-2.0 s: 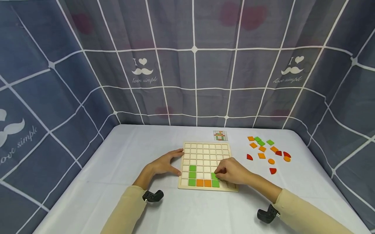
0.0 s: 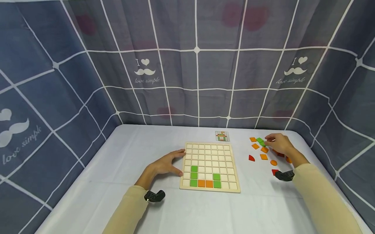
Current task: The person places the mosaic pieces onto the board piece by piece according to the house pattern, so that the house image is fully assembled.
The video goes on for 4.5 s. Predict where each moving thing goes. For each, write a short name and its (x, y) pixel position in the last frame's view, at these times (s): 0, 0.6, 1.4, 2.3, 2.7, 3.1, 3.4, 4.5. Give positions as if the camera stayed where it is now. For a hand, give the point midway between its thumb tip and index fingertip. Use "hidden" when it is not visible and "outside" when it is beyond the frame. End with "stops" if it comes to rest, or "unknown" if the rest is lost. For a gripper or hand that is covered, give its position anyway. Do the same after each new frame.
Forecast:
green square tile: (263, 144) (262, 144) (252, 145) (221, 162) (216, 169) stops
right hand: (266, 142) (264, 144) (252, 145) (221, 162) (215, 171) (214, 170) (221, 168) (262, 158)

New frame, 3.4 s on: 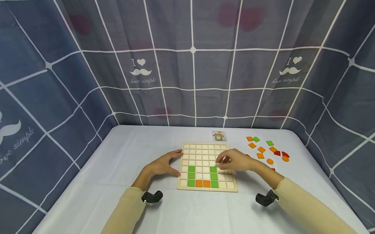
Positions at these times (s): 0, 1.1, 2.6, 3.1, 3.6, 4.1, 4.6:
orange square tile: (260, 155) (260, 155) (212, 156) (194, 160) (191, 162) stops
right hand: (218, 168) (259, 157) (210, 159) (192, 162) (188, 164) (195, 165) (212, 158)

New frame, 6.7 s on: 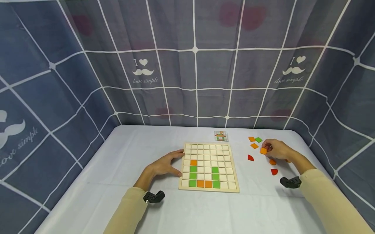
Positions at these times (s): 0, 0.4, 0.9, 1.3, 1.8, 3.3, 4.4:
orange square tile: (264, 151) (258, 150) (240, 152) (227, 155) (209, 158) (200, 162) (200, 162)
right hand: (265, 154) (259, 152) (241, 153) (228, 155) (208, 158) (200, 163) (245, 144)

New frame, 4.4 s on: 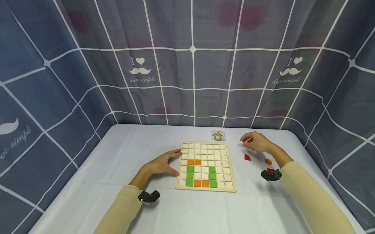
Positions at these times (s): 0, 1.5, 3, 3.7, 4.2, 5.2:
orange square tile: hidden (242, 148) (205, 161) stops
right hand: (242, 144) (242, 148) (204, 161) (204, 164) (217, 155) (247, 138)

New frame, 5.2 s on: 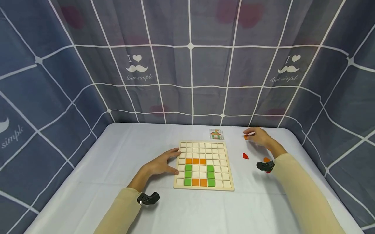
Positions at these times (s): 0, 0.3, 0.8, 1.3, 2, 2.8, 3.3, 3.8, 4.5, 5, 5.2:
orange square tile: (247, 137) (248, 138) (247, 139) (240, 143) (223, 151) (209, 161) stops
right hand: (246, 136) (248, 138) (245, 141) (240, 143) (222, 152) (208, 162) (209, 162) (228, 158) (264, 171) stops

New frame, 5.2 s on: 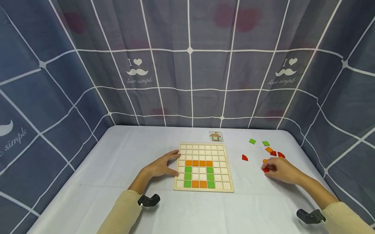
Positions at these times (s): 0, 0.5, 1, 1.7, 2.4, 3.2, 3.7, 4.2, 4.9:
red quarter-circle tile: (266, 170) (257, 164) (233, 158) (215, 163) stops
right hand: (264, 174) (256, 168) (231, 162) (214, 165) (220, 162) (256, 147) (279, 151) (281, 155) (274, 152)

